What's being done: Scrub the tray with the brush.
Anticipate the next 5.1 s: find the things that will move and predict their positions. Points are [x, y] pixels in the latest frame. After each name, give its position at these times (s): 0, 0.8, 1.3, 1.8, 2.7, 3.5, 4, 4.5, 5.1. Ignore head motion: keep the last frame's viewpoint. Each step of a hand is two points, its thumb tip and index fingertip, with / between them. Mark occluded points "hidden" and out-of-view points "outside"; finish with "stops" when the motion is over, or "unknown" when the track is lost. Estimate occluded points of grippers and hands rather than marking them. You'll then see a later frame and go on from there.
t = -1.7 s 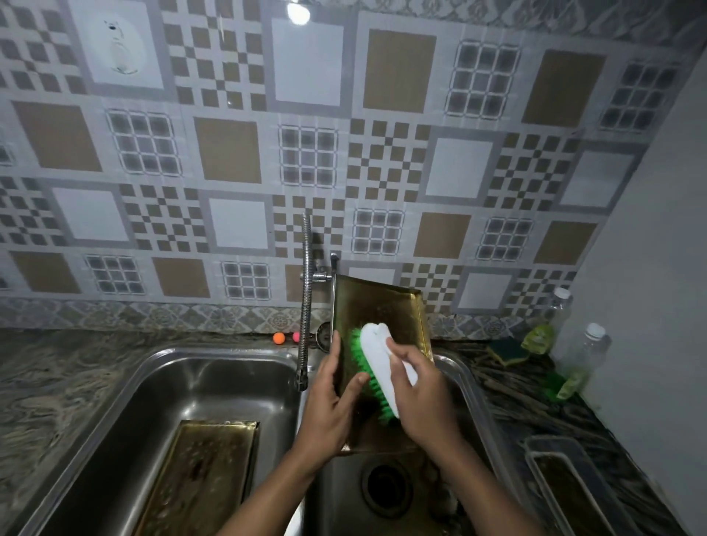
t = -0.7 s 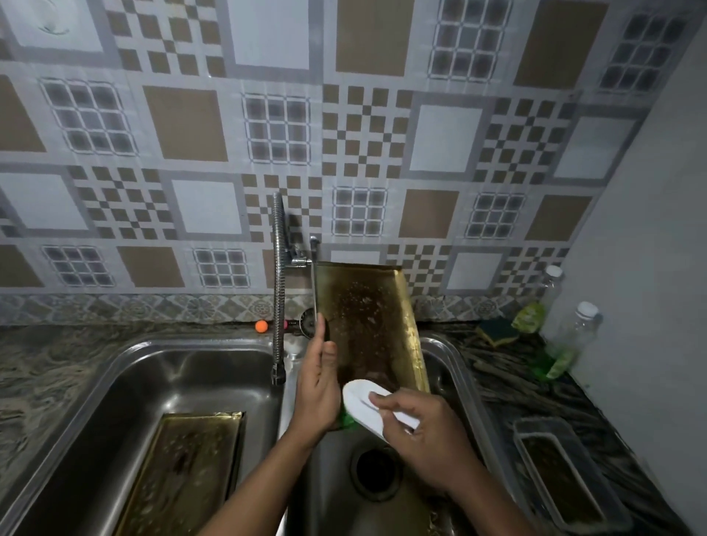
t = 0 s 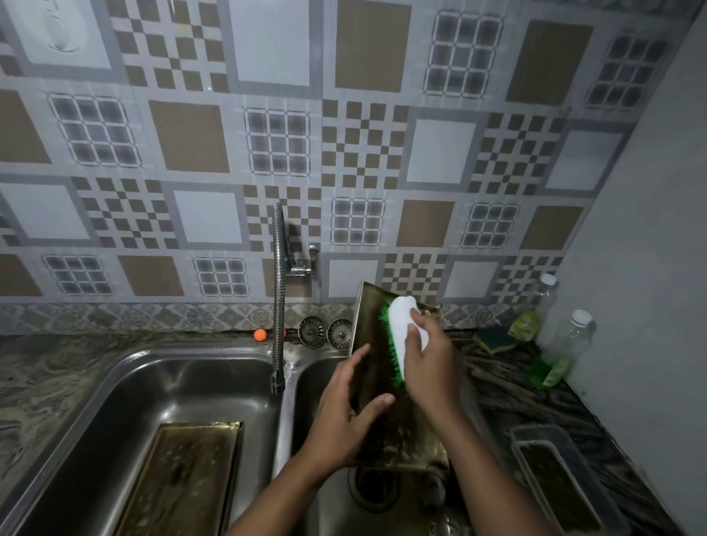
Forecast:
gold metal baking tray: [392, 381] [375, 353] [377, 368] [386, 368] [391, 422] [371, 388] [367, 385] [367, 389] [423, 422]
white scrub brush with green bristles: [403, 335] [379, 398] [459, 383] [429, 375] [378, 360] [399, 386] [423, 436] [438, 441] [466, 416]
left hand: [392, 394]/[368, 341] [363, 365]/[347, 353] [356, 386]/[337, 361] [402, 375]/[391, 337] [363, 374]/[359, 340] [336, 356]/[338, 327] [335, 352]/[326, 322] [330, 353]/[326, 327] [422, 404]/[426, 370]
right hand: [412, 325]/[409, 310] [389, 391]/[380, 373] [451, 381]/[441, 377] [406, 394]/[405, 388] [390, 340]/[391, 323] [409, 368]/[409, 349] [432, 414]/[426, 397] [443, 425]/[442, 400] [435, 453]/[435, 424]

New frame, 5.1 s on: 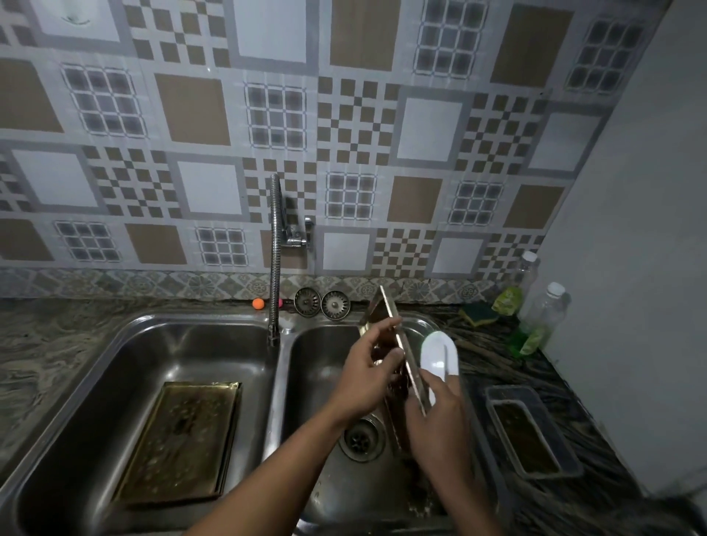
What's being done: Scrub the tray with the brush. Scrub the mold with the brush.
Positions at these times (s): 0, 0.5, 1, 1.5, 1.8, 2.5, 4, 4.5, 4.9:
gold metal baking tray: [398, 359] [315, 406] [159, 430] [180, 439] [179, 431] [182, 436] stops
white scrub brush with green bristles: [439, 362] [381, 392] [222, 412] [244, 428] [237, 429] [361, 391] [500, 386] [414, 378] [408, 363]
small metal cutter mold: hidden hidden hidden hidden hidden hidden [419, 416] [386, 402] [379, 363]
left hand: [400, 351]/[405, 321] [260, 441]/[267, 412] [112, 441]/[120, 421] [138, 465]/[147, 438] [133, 468]/[149, 436] [298, 414]/[300, 390] [428, 438]/[422, 412] [407, 409]/[400, 389] [393, 377]/[383, 359]
right hand: [410, 393]/[412, 370] [362, 404]/[364, 389] [200, 435]/[202, 430] [218, 448]/[231, 441] [216, 442]/[221, 425] [365, 391]/[373, 367] [503, 379]/[497, 367] [413, 370]/[408, 363] [411, 347]/[406, 342]

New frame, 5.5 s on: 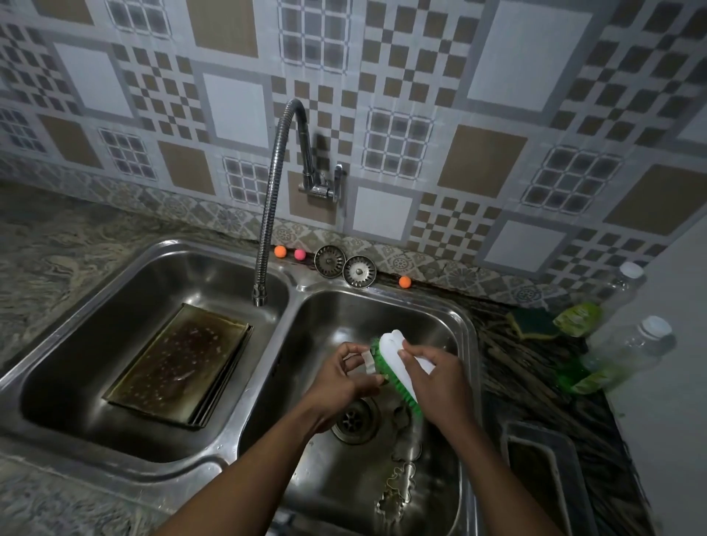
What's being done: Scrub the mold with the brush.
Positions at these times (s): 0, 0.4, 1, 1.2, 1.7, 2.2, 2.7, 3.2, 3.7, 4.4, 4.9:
white scrub brush with green bristles: [399, 366] [404, 358] [408, 369] [407, 361] [405, 375] [390, 371] [385, 371] [390, 359] [387, 362] [389, 372] [336, 368]
small metal cutter mold: [363, 362] [368, 359] [374, 354] [385, 358] [372, 353] [362, 347] [352, 352] [358, 367] [357, 366] [333, 348] [225, 392]
left hand: [381, 384]/[372, 357] [380, 381]/[367, 357] [385, 361]/[380, 339] [392, 366]/[401, 356] [379, 362]/[385, 349] [374, 365]/[370, 344] [363, 360]/[356, 345] [373, 389]/[372, 359] [364, 391]/[364, 357] [345, 374]/[337, 344] [232, 401]/[226, 385]
right hand: [403, 352]/[403, 345] [409, 346]/[408, 341] [418, 352]/[417, 343] [420, 343]/[418, 334] [413, 355]/[411, 350] [395, 351]/[392, 346] [393, 351]/[392, 346] [396, 349]/[392, 339] [394, 351]/[392, 342] [392, 356]/[389, 353] [342, 357]/[337, 346]

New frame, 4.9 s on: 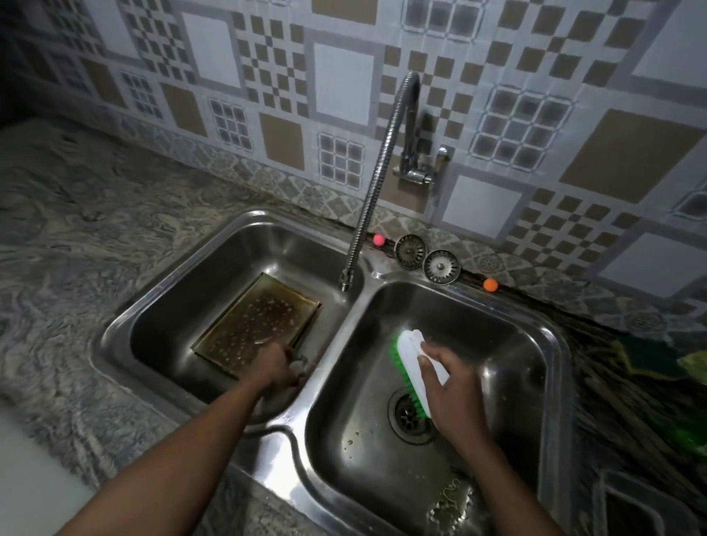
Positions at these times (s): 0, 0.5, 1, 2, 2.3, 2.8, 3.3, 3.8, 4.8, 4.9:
white scrub brush with green bristles: [413, 369] [414, 380] [578, 419] outside outside [507, 423] [493, 400] [506, 395] [515, 403] [508, 406]
small metal cutter mold: [297, 368] [292, 387] [292, 392] stops
round metal cutter mold: hidden hidden hidden hidden [467, 452] [466, 411] [466, 399] [462, 408] [467, 370] [468, 371]
left hand: [301, 377]/[296, 360] [292, 385]/[289, 385] [450, 410]/[447, 392] [474, 454]/[474, 445] [458, 455]/[468, 442] [473, 387]/[491, 400] [467, 381]/[482, 379] [483, 436]/[478, 396] [462, 354]/[481, 364] [458, 357]/[479, 366]
right hand: [422, 359]/[417, 345] [421, 370]/[417, 357] [594, 412]/[590, 395] outside/[648, 527] outside/[660, 529] [519, 412]/[518, 397] [502, 396]/[503, 384] [509, 377]/[507, 368] [525, 394]/[532, 382] [524, 396]/[527, 384]

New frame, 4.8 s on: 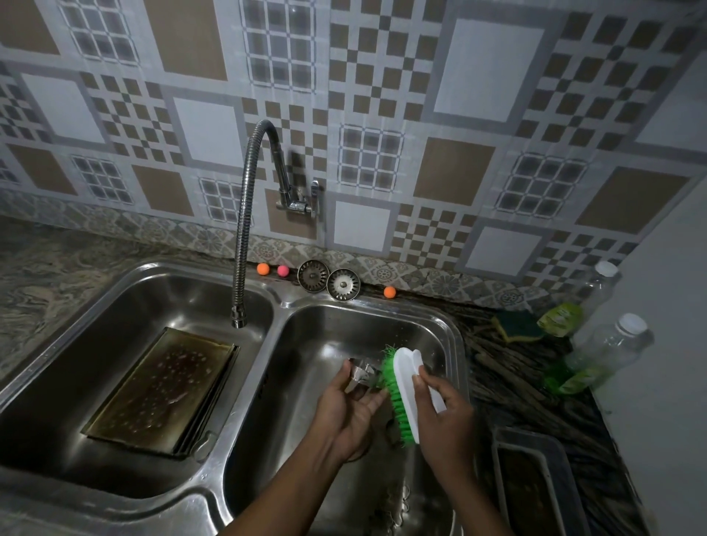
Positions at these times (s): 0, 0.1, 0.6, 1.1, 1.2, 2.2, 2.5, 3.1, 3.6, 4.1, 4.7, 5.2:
white scrub brush with green bristles: [405, 391] [401, 396] [405, 382] [407, 391] [406, 394] [414, 396] [411, 401] [400, 383] [305, 389] [304, 406] [394, 389] [535, 483]
round metal cutter mold: [363, 374] [365, 374] [370, 377] [374, 384] [374, 381] [380, 393] [376, 374] [361, 385] [188, 391] [202, 421] hidden hidden
left hand: [360, 360]/[378, 365] [357, 364]/[376, 367] [360, 364]/[376, 361] [381, 410]/[384, 367] [384, 404]/[383, 363] [394, 414]/[382, 352] [390, 402]/[376, 364] [369, 405]/[367, 374] [213, 402]/[199, 384] [217, 420]/[209, 433] [280, 375]/[267, 362] [401, 447]/[393, 435]
right hand: [413, 381]/[415, 369] [413, 383]/[412, 372] [415, 369]/[416, 357] [418, 377]/[417, 365] [415, 379]/[414, 366] [421, 379]/[419, 372] [418, 383]/[417, 375] [406, 369]/[406, 359] [313, 379]/[308, 364] [311, 400]/[302, 384] [401, 381]/[400, 365] [546, 475]/[542, 457]

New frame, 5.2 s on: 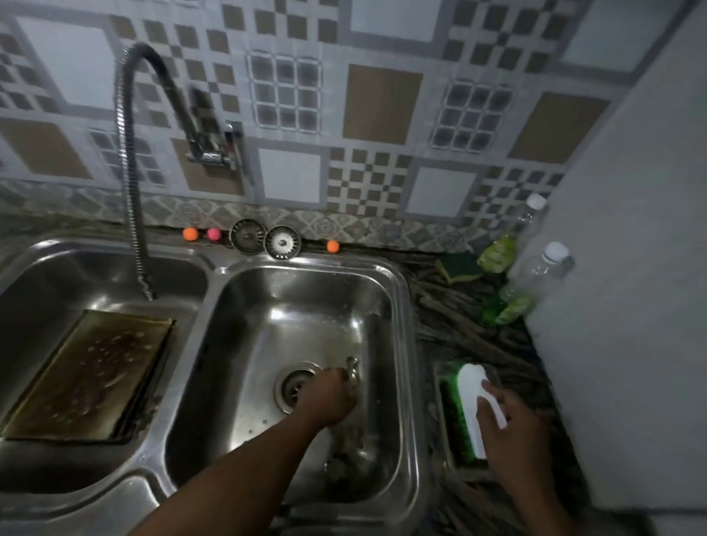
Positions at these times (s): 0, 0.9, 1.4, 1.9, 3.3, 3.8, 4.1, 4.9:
white scrub brush with green bristles: [472, 408] [469, 398] [357, 349] [363, 333] [352, 347] [352, 340] [342, 342] [310, 367]
figure-shaped metal cutter mold: [352, 370] [349, 362] [319, 359] [329, 345] [312, 326] [321, 357] [304, 354] [165, 372]
left hand: [352, 395]/[346, 385] [364, 386]/[345, 345] [331, 372]/[340, 331] [336, 355]/[337, 314] [311, 319]/[314, 301] [343, 346]/[353, 334] [319, 348]/[335, 332] [181, 371]/[164, 375]
right hand: [480, 400]/[478, 385] [473, 394]/[472, 379] [359, 342]/[356, 332] [370, 317]/[369, 312] [359, 334]/[356, 328] [358, 321]/[356, 317] [348, 326]/[345, 320] [312, 359]/[307, 347]

